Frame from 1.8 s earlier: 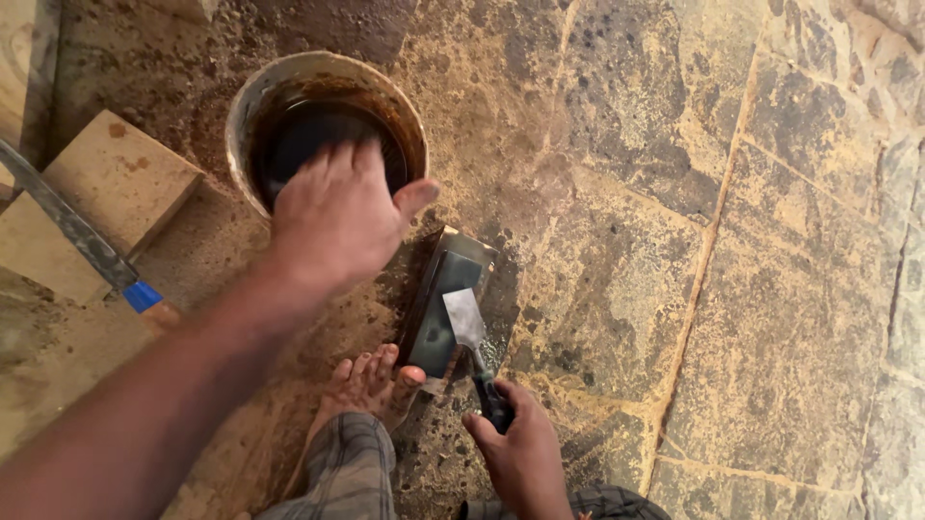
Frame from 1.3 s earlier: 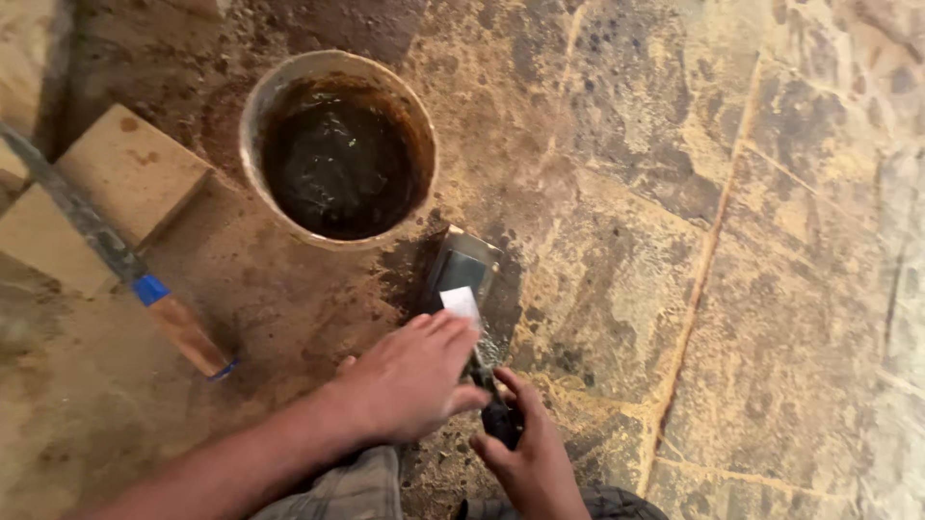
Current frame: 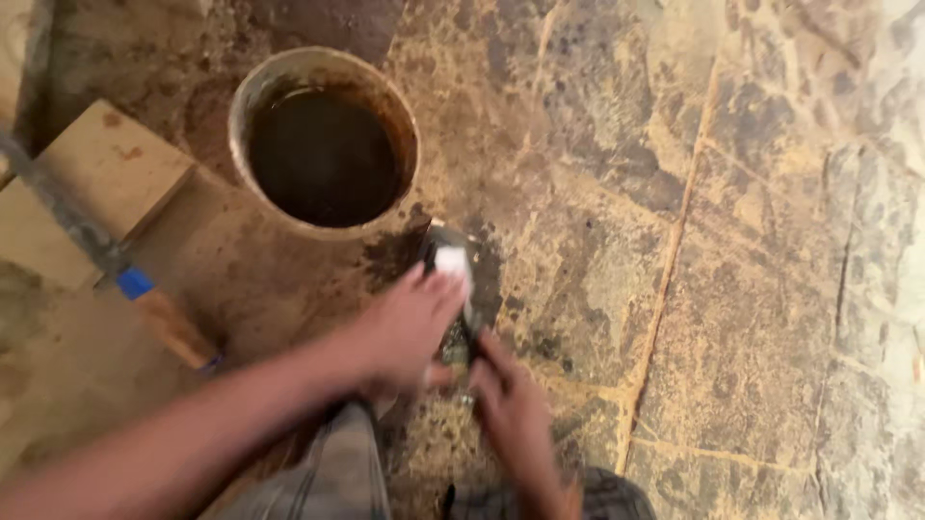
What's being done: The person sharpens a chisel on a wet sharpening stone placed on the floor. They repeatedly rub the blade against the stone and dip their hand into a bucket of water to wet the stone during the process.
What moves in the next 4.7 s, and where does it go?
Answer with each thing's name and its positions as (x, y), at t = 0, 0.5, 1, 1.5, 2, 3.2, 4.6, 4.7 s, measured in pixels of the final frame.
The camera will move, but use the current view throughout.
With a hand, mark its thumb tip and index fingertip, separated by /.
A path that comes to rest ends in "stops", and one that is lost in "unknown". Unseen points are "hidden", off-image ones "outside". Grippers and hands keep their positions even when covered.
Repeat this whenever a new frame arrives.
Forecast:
chisel with dark green-black handle: (468, 318) (462, 358) (465, 336) (465, 351) (462, 370) (475, 328) (458, 366) (469, 313)
left hand: (458, 393)/(470, 284) (447, 428)/(470, 314) (457, 417)/(471, 296) (447, 430)/(468, 311) (444, 451)/(466, 332) (462, 404)/(476, 290) (441, 444)/(458, 326) (473, 383)/(478, 271)
right hand: (480, 383)/(478, 356) (473, 400)/(470, 374) (478, 395)/(473, 371) (473, 403)/(467, 376) (472, 403)/(464, 388) (489, 383)/(484, 357) (470, 412)/(468, 386) (485, 369)/(481, 343)

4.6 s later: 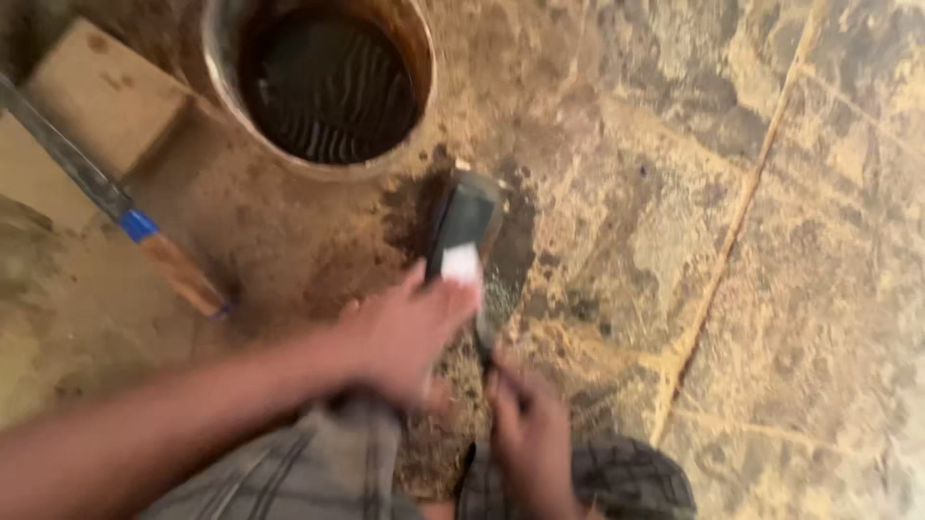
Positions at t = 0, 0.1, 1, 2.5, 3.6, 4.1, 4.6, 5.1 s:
chisel with dark green-black handle: (481, 326) (496, 268) (492, 290) (493, 281) (496, 251) (492, 266) (492, 265) (482, 270)
left hand: (460, 410)/(483, 283) (496, 347)/(507, 221) (483, 374)/(493, 244) (487, 361)/(497, 235) (502, 333)/(501, 208) (480, 346)/(495, 224) (485, 343)/(497, 221) (474, 344)/(487, 222)
right hand: (494, 376)/(493, 347) (512, 330)/(509, 301) (508, 348)/(501, 327) (510, 338)/(505, 315) (509, 303)/(505, 274) (509, 325)/(504, 293) (504, 322)/(500, 293) (497, 330)/(494, 299)

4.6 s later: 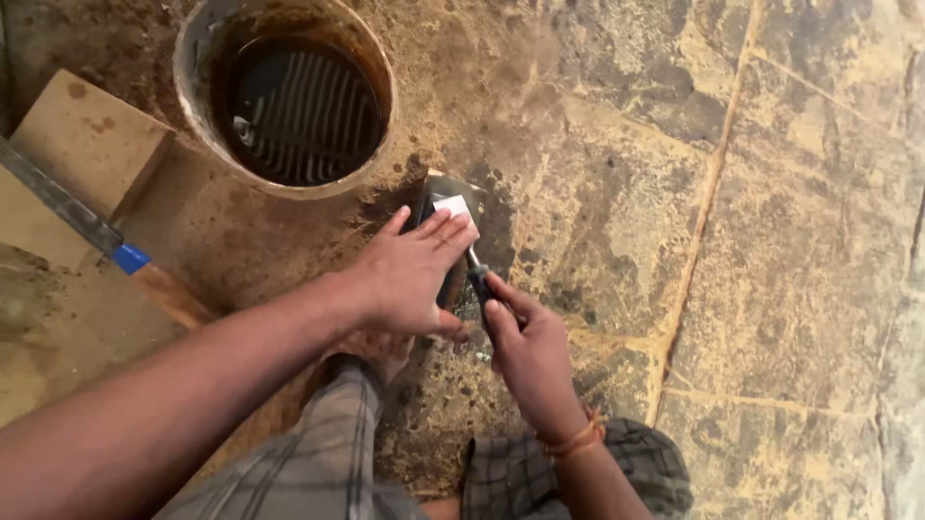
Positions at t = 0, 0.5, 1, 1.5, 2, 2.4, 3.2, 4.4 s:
chisel with dark green-black handle: (474, 263) (466, 269) (475, 260) (478, 262) (507, 330) (488, 327) (480, 349) (466, 345)
left hand: (473, 337)/(475, 221) (463, 340)/(465, 223) (477, 336)/(482, 216) (469, 327)/(480, 214) (319, 153)/(312, 145) (489, 296)/(479, 240) (484, 320)/(476, 237) (479, 314)/(478, 274)
right hand: (491, 317)/(486, 290) (486, 325)/(481, 297) (494, 313)/(488, 290) (495, 308)/(488, 283) (513, 387)/(489, 348) (487, 369)/(466, 348) (483, 433)/(474, 400) (455, 413)/(443, 376)

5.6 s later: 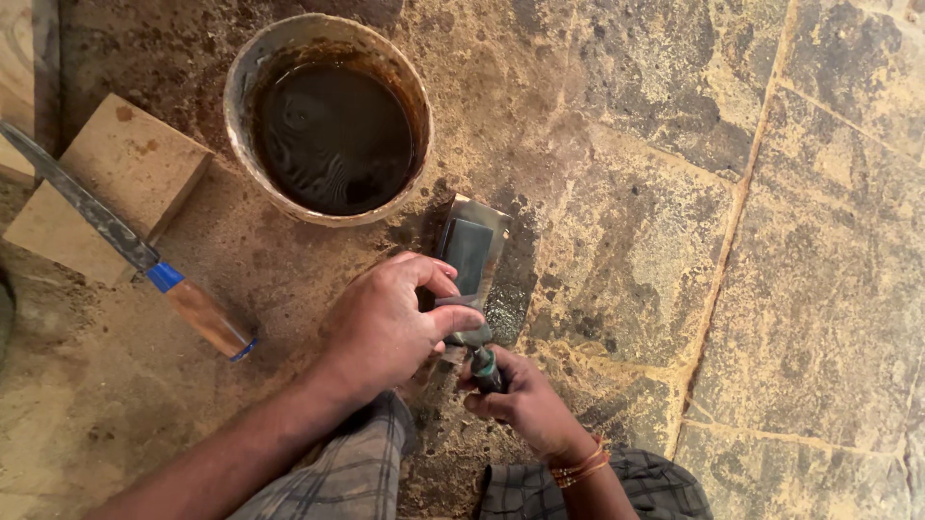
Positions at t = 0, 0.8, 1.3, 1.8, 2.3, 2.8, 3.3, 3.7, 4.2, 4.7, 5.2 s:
chisel with dark green-black handle: (480, 354) (547, 359) (550, 357) (543, 361) (543, 357) (522, 330) (503, 331) (506, 333) (520, 297) stops
left hand: (475, 324)/(446, 305) (491, 329)/(450, 267) (467, 312)/(439, 260) (462, 308)/(438, 257) (447, 315)/(424, 299) (456, 235)/(445, 245) (413, 132)/(383, 86) (496, 393)/(497, 301) (500, 376)/(513, 263) (510, 387)/(534, 258) (513, 375)/(533, 250)
right hand: (475, 405)/(466, 379) (527, 402)/(525, 376) (525, 395)/(527, 370) (517, 399)/(521, 375) (513, 392)/(521, 371) (507, 394)/(534, 347) (505, 396)/(526, 343) (522, 397)/(526, 355) (538, 352)/(534, 329) (545, 352)/(546, 329) (532, 336)/(535, 313)

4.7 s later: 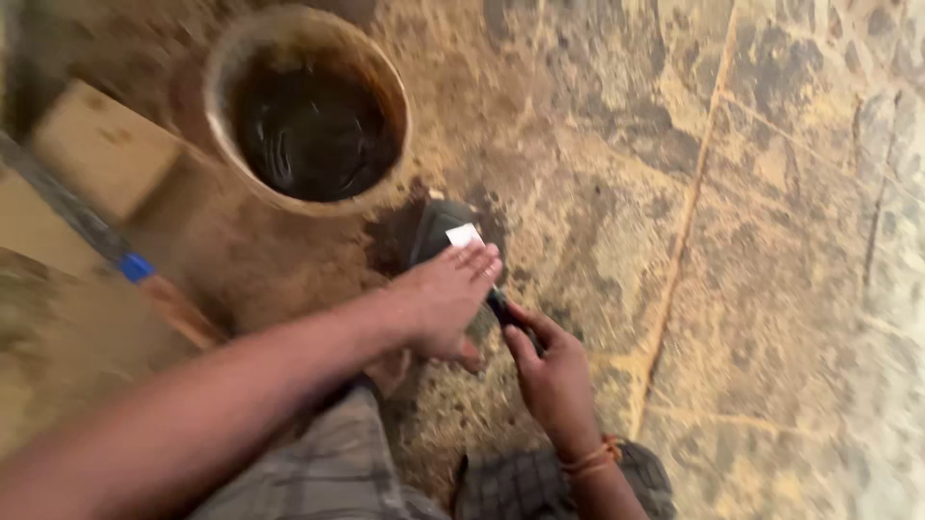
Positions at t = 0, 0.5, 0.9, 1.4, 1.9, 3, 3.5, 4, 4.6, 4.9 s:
chisel with dark green-black handle: (493, 293) (490, 292) (487, 313) (491, 306) (495, 302) (475, 307) (473, 308) (470, 328) (460, 388) (485, 295)
left hand: (483, 375)/(504, 253) (486, 363)/(504, 244) (479, 396)/(496, 269) (483, 388)/(495, 266) (483, 378)/(498, 259) (480, 377)/(486, 262) (459, 394)/(477, 274) (465, 421)/(484, 291) (451, 471)/(472, 332) (470, 380)/(485, 257)
right hand: (515, 343)/(516, 322) (503, 327)/(506, 306) (507, 364)/(501, 346) (512, 357)/(509, 334) (515, 352)/(511, 331) (497, 360)/(495, 342) (490, 362)/(481, 338) (490, 368)/(480, 353) (480, 410)/(476, 384) (499, 342)/(496, 321)

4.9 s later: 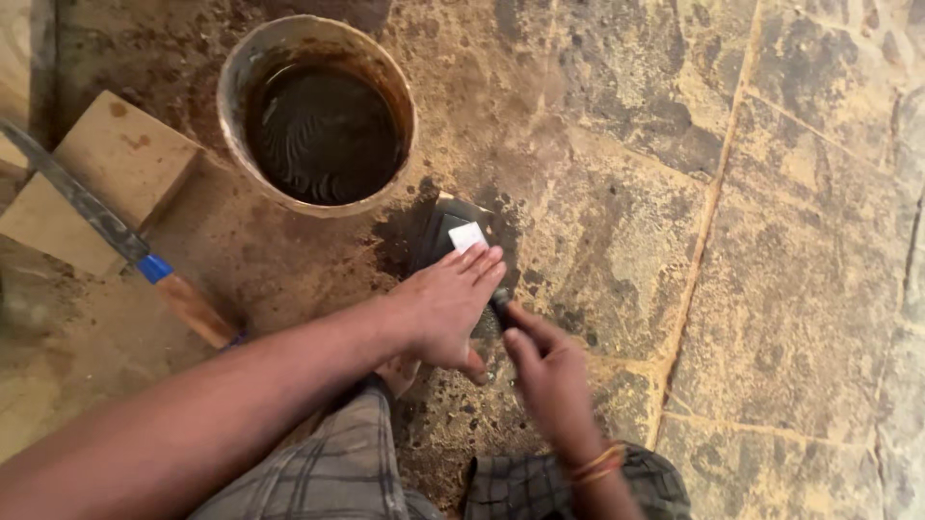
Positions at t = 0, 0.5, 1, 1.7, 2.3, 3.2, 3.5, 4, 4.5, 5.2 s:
chisel with dark green-black handle: (497, 298) (492, 309) (502, 301) (481, 391) (474, 328) (466, 384) (471, 329) (474, 332) (473, 341) (469, 357)
left hand: (481, 383)/(497, 259) (476, 396)/(495, 280) (490, 384)/(501, 262) (458, 461)/(485, 344) (465, 402)/(475, 282) (448, 453)/(472, 327) (457, 406)/(484, 285) (453, 399)/(484, 287) (458, 428)/(484, 296) (452, 427)/(474, 311)
right hand: (511, 346)/(508, 324) (511, 359)/(508, 338) (522, 349)/(512, 333) (506, 415)/(501, 395) (489, 362)/(488, 336) (479, 405)/(482, 370) (484, 384)/(477, 356) (485, 382)/(480, 351) (485, 387)/(477, 358) (483, 398)/(479, 382)

